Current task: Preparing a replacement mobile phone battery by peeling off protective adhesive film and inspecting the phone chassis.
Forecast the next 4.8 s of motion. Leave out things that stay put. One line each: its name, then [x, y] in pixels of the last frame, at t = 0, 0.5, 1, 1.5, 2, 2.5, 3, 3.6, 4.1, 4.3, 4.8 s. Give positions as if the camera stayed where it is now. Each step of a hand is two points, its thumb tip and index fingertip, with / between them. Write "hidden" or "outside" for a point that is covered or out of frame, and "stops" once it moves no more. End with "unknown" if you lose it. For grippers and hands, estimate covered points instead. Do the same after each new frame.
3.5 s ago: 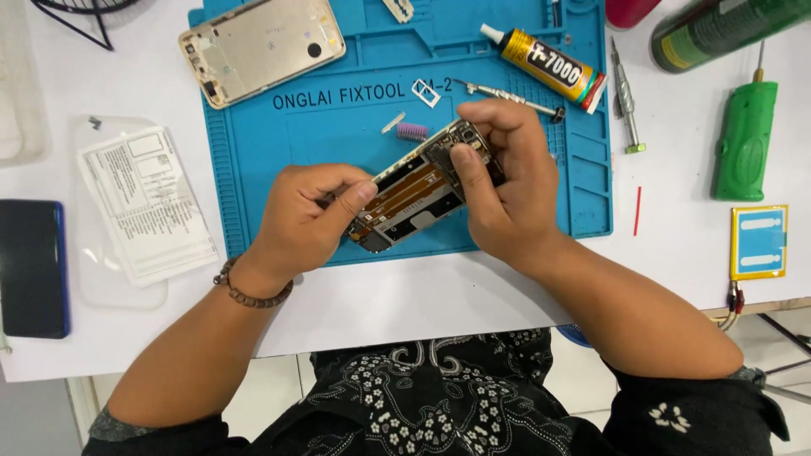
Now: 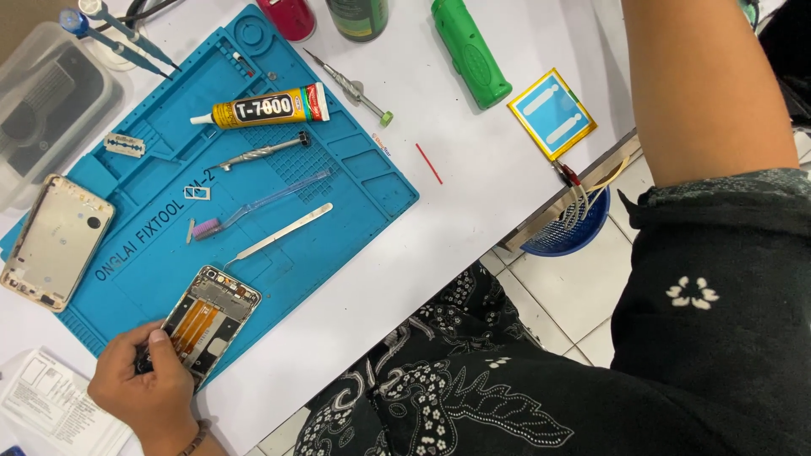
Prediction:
opened phone chassis: [203, 327] [203, 323] [195, 332] [125, 304] [174, 299] [192, 300] [184, 295] [181, 303] stops
left hand: [153, 334]/[159, 324] [151, 333]/[163, 321] [146, 343]/[160, 348] [73, 360]/[99, 344] [161, 317]/[170, 342] [178, 311]/[180, 350] [153, 323]/[179, 348] [140, 322]/[167, 315] [130, 325]/[159, 331] [135, 321]/[149, 354] [134, 321]/[142, 355]

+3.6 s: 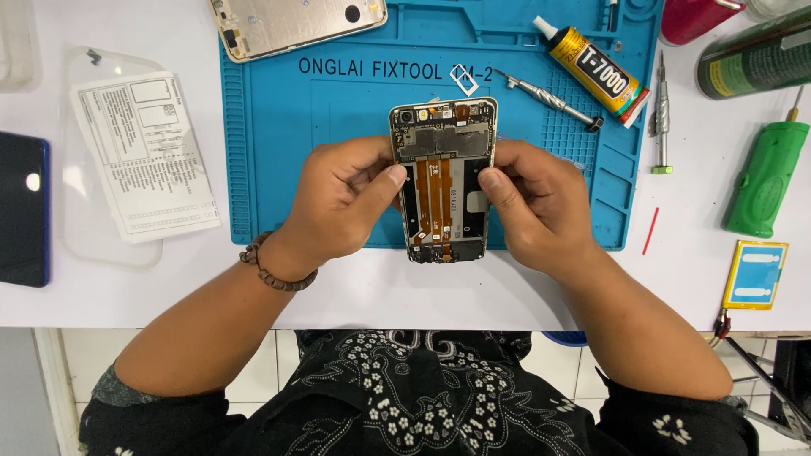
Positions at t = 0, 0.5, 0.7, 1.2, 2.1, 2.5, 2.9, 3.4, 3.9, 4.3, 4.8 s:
opened phone chassis: [445, 181] [442, 181] [441, 182] [438, 184] [436, 188] [435, 179] [419, 165] [422, 167] [413, 147] stops
left hand: [402, 167]/[419, 179] [396, 164]/[400, 187] [396, 162]/[371, 198] [390, 159]/[364, 194] [385, 156]/[354, 196] [401, 156]/[397, 139] [387, 150]/[378, 92] [392, 151]/[394, 97] [362, 136]/[352, 90] [359, 142]/[345, 99] [362, 146]/[345, 102]
right hand: [488, 173]/[472, 165] [486, 175]/[471, 170] [484, 176]/[470, 173] [482, 179]/[467, 173] [481, 181]/[460, 172] [476, 175]/[462, 137] [429, 214]/[451, 135] [430, 218]/[463, 130] [490, 190]/[494, 114] [487, 183]/[494, 125] [485, 185]/[496, 131]

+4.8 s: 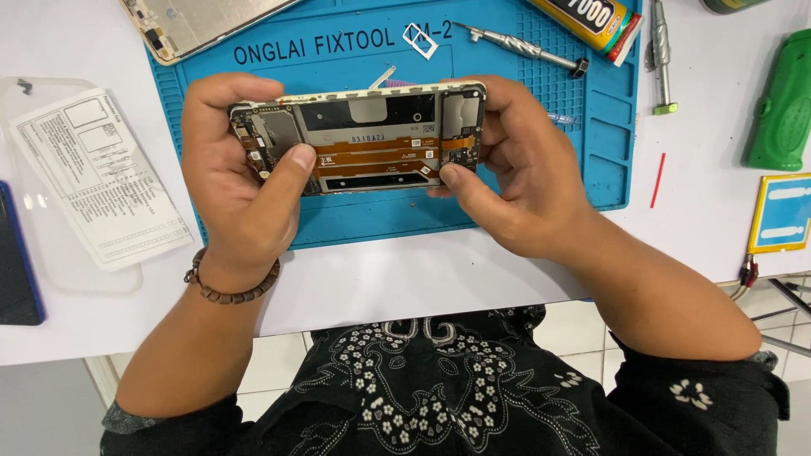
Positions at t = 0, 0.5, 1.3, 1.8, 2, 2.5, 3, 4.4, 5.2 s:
opened phone chassis: [359, 139] [365, 141] [365, 154] [415, 164] [414, 181] [336, 199] [343, 205] hidden hidden
yellow-edged phone battery: [782, 214] [782, 214] [782, 214] [782, 214] [782, 214] [782, 214] [782, 214] [763, 255] [756, 254]
red and black alligator clip leads: [749, 271] [749, 271] [749, 271] [749, 271] [749, 271] [749, 271] [749, 271] [722, 290] [734, 293]
left hand: [301, 144]/[268, 99] [306, 148]/[274, 99] [303, 151]/[292, 107] [306, 136]/[285, 114] [293, 132]/[281, 106] [259, 152]/[258, 141] [284, 177]/[263, 165] [779, 241]/outside [779, 233]/outside
right hand: [446, 169]/[450, 104] [452, 168]/[452, 96] [458, 153]/[463, 119] [442, 166]/[440, 101] [443, 166]/[467, 83] unknown

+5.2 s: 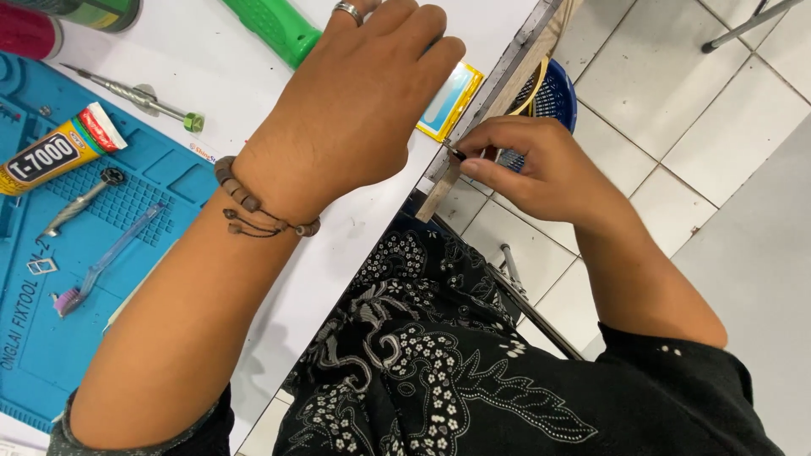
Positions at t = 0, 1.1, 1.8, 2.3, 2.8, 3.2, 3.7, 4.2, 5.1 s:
yellow-edged phone battery: [446, 99] [440, 101] [152, 319] [54, 370] [123, 340] [133, 337] [130, 331] [122, 339] [126, 326]
red and black alligator clip leads: [461, 155] [481, 186] hidden hidden hidden hidden hidden hidden hidden
left hand: [386, 95]/[436, 72] [372, 88]/[416, 72] [139, 373]/[155, 353] outside [20, 394]/outside [28, 384]/[18, 386] outside outside [11, 382]/[15, 387]
right hand: [463, 167]/[458, 150] [482, 200]/[479, 191] [240, 366]/[186, 305] outside [39, 341]/[54, 340] [37, 346]/[65, 341] [50, 320]/[80, 323] [44, 325]/[74, 330] [56, 336]/[64, 324]

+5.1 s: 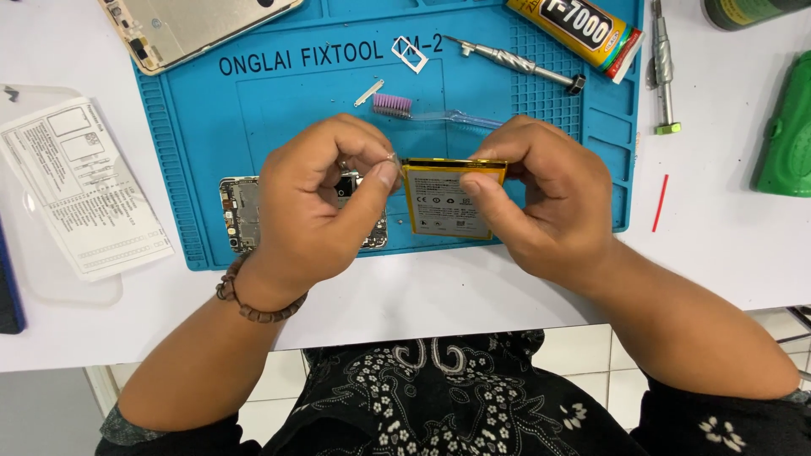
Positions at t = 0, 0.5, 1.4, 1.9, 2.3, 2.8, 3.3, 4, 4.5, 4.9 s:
yellow-edged phone battery: [451, 199] [460, 190] [474, 182] [473, 184] [439, 205] [430, 211] [393, 183] [311, 136] [342, 153] [375, 171]
curved metal tweezers: [428, 166] [428, 166] [428, 166] [428, 166] [428, 166] [428, 166] [428, 166] [452, 166] [517, 122] [493, 157]
small clear protective film: [397, 166] [405, 173] hidden hidden [279, 63] stops
left hand: [385, 165]/[387, 173] [388, 174]/[389, 183] [271, 67]/[258, 91] [276, 70]/[243, 83] [417, 193]/[398, 143] [383, 168]/[402, 173] [373, 157]/[374, 142] [279, 101]/[278, 93] [327, 122]/[330, 115] [361, 143]/[369, 138]
right hand: [472, 176]/[478, 170] [476, 166]/[496, 171] [500, 157]/[511, 159] [507, 156]/[508, 156] [469, 198]/[470, 173] [456, 203]/[450, 173] [517, 149]/[523, 94] [440, 175]/[454, 145] [510, 133]/[530, 134] [493, 169]/[501, 131]

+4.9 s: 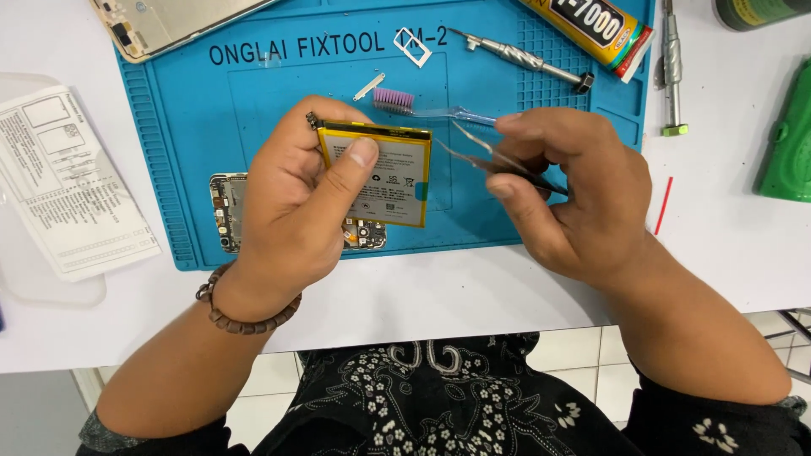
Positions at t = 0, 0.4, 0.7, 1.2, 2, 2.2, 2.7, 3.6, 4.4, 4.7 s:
yellow-edged phone battery: [378, 175] [383, 192] [385, 189] [393, 199] stops
curved metal tweezers: [501, 161] [494, 182] [503, 191] [501, 197] [495, 201] [495, 202] [498, 200] [487, 198] stops
left hand: [363, 145]/[371, 139] [384, 151]/[382, 149] [387, 154]/[383, 146] [399, 179]/[382, 169] [400, 184]/[385, 175] [400, 184]/[384, 178] [401, 188]/[389, 176] [402, 180]/[382, 180] stops
right hand: [501, 174]/[511, 135] [481, 188]/[467, 167] [481, 189]/[461, 174] [475, 196]/[463, 176] [469, 199]/[462, 179] [467, 201]/[460, 181] [473, 196]/[462, 184] [467, 190]/[458, 180] [464, 186]/[456, 176] [464, 186]/[456, 173]

